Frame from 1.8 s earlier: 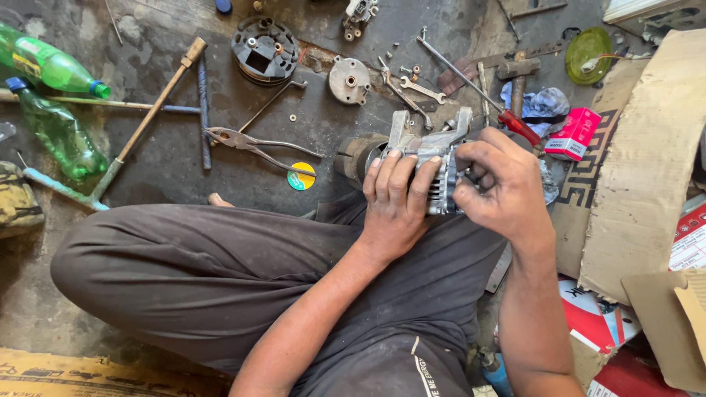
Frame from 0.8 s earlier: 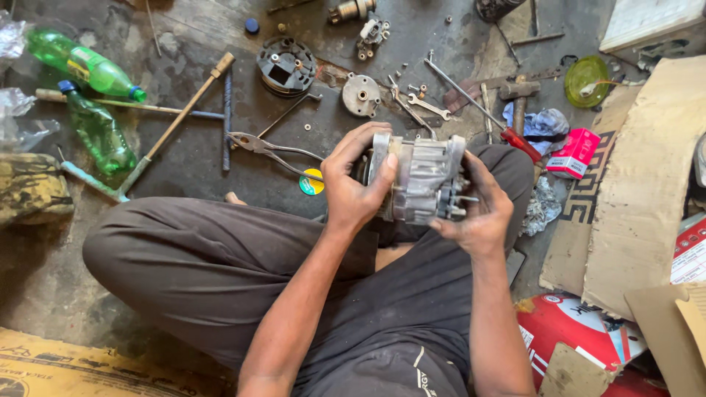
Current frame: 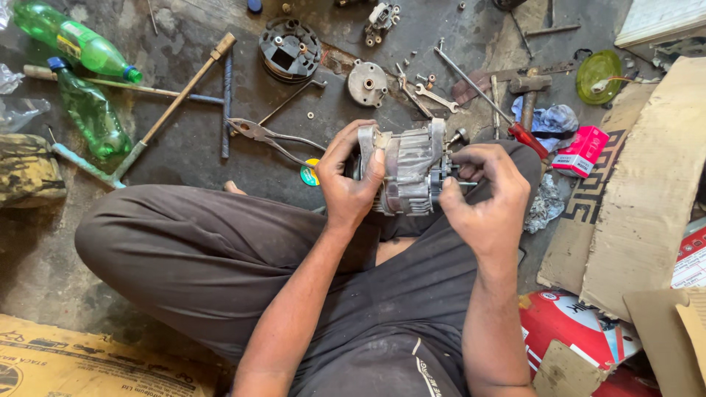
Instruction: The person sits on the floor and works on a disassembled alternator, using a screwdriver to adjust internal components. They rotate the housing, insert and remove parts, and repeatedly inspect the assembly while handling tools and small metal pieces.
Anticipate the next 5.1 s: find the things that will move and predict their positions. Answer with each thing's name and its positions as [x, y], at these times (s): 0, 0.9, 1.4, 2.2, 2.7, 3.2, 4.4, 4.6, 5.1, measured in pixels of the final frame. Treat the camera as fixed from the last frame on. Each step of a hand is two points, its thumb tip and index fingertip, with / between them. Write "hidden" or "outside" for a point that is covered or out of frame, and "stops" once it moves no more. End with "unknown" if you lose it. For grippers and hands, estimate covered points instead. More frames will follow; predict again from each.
silver metal alternator: [406, 170] [403, 173] [412, 184] [437, 171] [416, 164] [420, 169] [432, 170] stops
left hand: [381, 153]/[371, 130] [379, 156]/[372, 132] [371, 158]/[382, 136] [399, 129]/[409, 107] [366, 157]/[369, 132] [422, 212]/[401, 121] [421, 210]/[426, 122] stops
right hand: [448, 179]/[459, 156] [444, 178]/[465, 148] [405, 231]/[448, 158] [414, 205]/[485, 170] [402, 201]/[462, 157] [408, 225]/[442, 183] [439, 190]/[440, 181] [443, 189]/[441, 182] [479, 188]/[490, 177]

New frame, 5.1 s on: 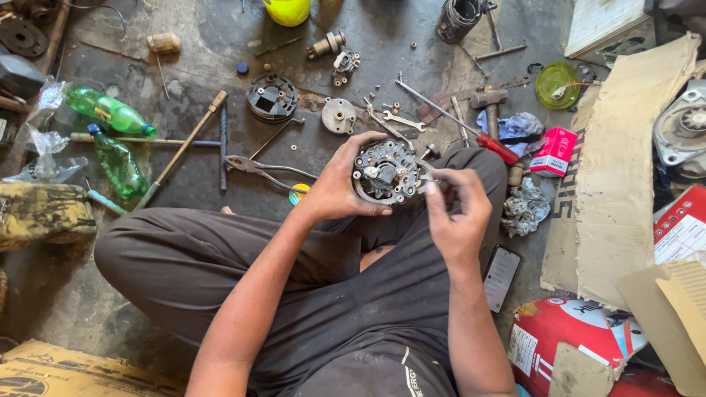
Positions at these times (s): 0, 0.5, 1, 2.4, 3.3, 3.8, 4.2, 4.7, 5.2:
dark hacksaw blade: hidden hidden hidden hidden hidden hidden hidden [456, 229] [420, 272]
left hand: [388, 212]/[380, 135] [389, 212]/[381, 133] [390, 211]/[377, 132] [392, 200]/[380, 187] [389, 218]/[388, 197] [383, 211]/[396, 199] [383, 211]/[398, 199] [370, 205]/[397, 192] [361, 199]/[399, 192]
right hand: [430, 183]/[436, 172] [405, 176]/[406, 165] [420, 174]/[419, 162] [453, 188]/[468, 170] [486, 120]/[487, 115] [470, 96]/[464, 87] [531, 37]/[540, 22] [454, 235]/[466, 222] [412, 241]/[410, 206]

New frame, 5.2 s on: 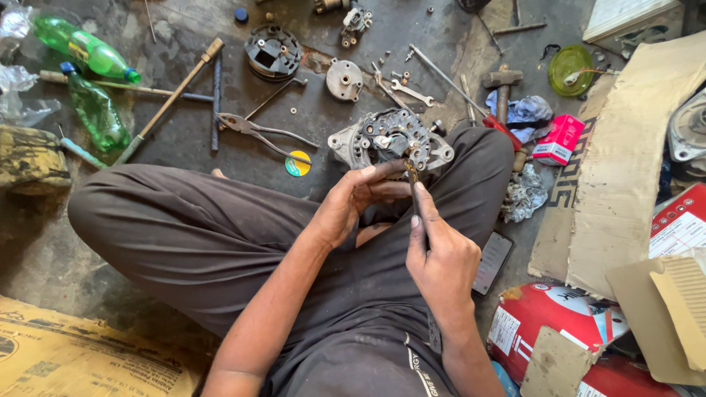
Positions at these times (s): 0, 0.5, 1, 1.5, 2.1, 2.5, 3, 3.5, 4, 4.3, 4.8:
dark hacksaw blade: [424, 251] [420, 245] [417, 249] [419, 252] [412, 249] [412, 244] [415, 251] [411, 249] stops

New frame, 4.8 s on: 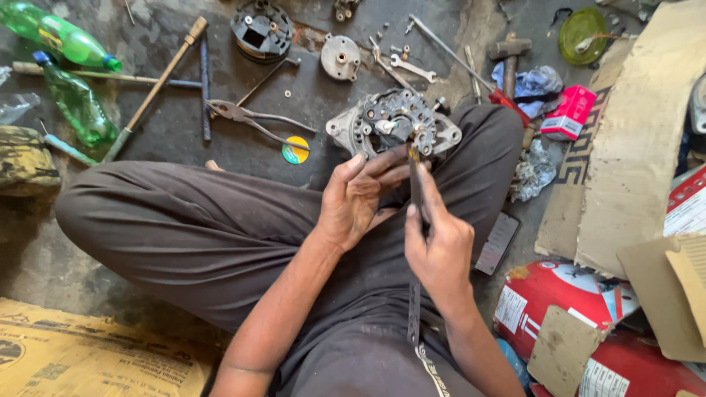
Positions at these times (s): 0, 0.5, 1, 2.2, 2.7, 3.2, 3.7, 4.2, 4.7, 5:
dark hacksaw blade: [415, 240] [424, 236] [444, 213] [446, 218] [443, 209] stops
left hand: [356, 155]/[410, 148] [358, 159]/[411, 149] [361, 161]/[409, 150] [355, 156]/[410, 150] [353, 153]/[411, 149] [352, 152]/[410, 151] [350, 149]/[414, 150] [349, 150]/[411, 150] [348, 145]/[415, 148] [344, 145]/[415, 150]
right hand: [414, 203]/[426, 161] [421, 200]/[428, 157] [431, 199]/[430, 158] stops

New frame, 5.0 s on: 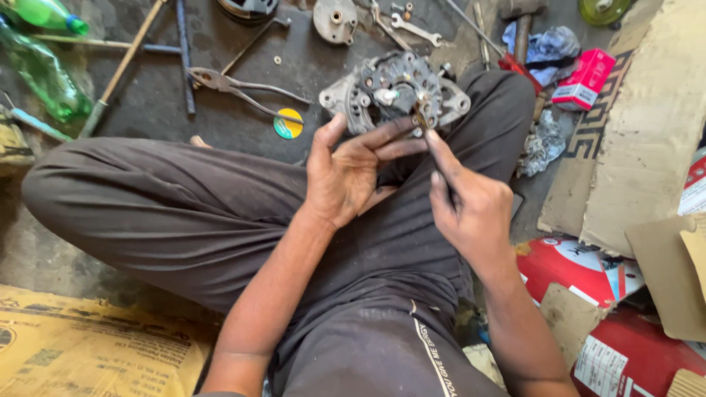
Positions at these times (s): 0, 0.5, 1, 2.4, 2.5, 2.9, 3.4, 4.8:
dark hacksaw blade: [448, 190] [443, 197] [428, 213] [421, 206] [423, 212] [421, 210] [429, 219] [439, 218]
left hand: [339, 117]/[417, 123] [339, 119]/[416, 121] [340, 120]/[417, 121] [363, 130]/[415, 120] [363, 130]/[414, 119] [363, 131]/[414, 120] [362, 131]/[415, 119] [357, 129]/[416, 121]
right hand: [438, 175]/[435, 132] [432, 175]/[435, 129] [422, 181]/[429, 135] [421, 174]/[435, 124] [419, 176]/[435, 126] [420, 178]/[437, 131] [425, 179]/[442, 132] [434, 185]/[448, 137]

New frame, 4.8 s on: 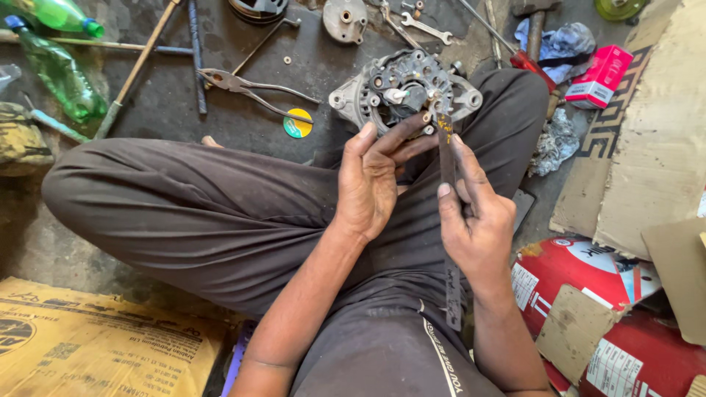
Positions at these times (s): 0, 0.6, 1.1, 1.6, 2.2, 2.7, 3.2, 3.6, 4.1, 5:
dark hacksaw blade: [449, 218] [458, 195] [466, 196] [465, 194] [464, 190] [466, 195] [460, 186] [447, 170] [453, 161] [459, 179]
left hand: [367, 129]/[426, 121] [361, 124]/[427, 118] [359, 123]/[427, 118] [356, 122]/[430, 119] [349, 119]/[427, 119] [347, 120]/[426, 120] [409, 152]/[417, 123] [423, 139]/[413, 120] [428, 126]/[421, 121] [427, 126]/[420, 120]
right hand: [444, 185]/[459, 137] [448, 172]/[450, 125] [452, 171]/[449, 126] [452, 171]/[447, 126] [452, 170]/[446, 126] [452, 173]/[449, 128] [447, 168]/[448, 122] [442, 155]/[453, 98] [443, 142]/[451, 100] [448, 149]/[444, 114]

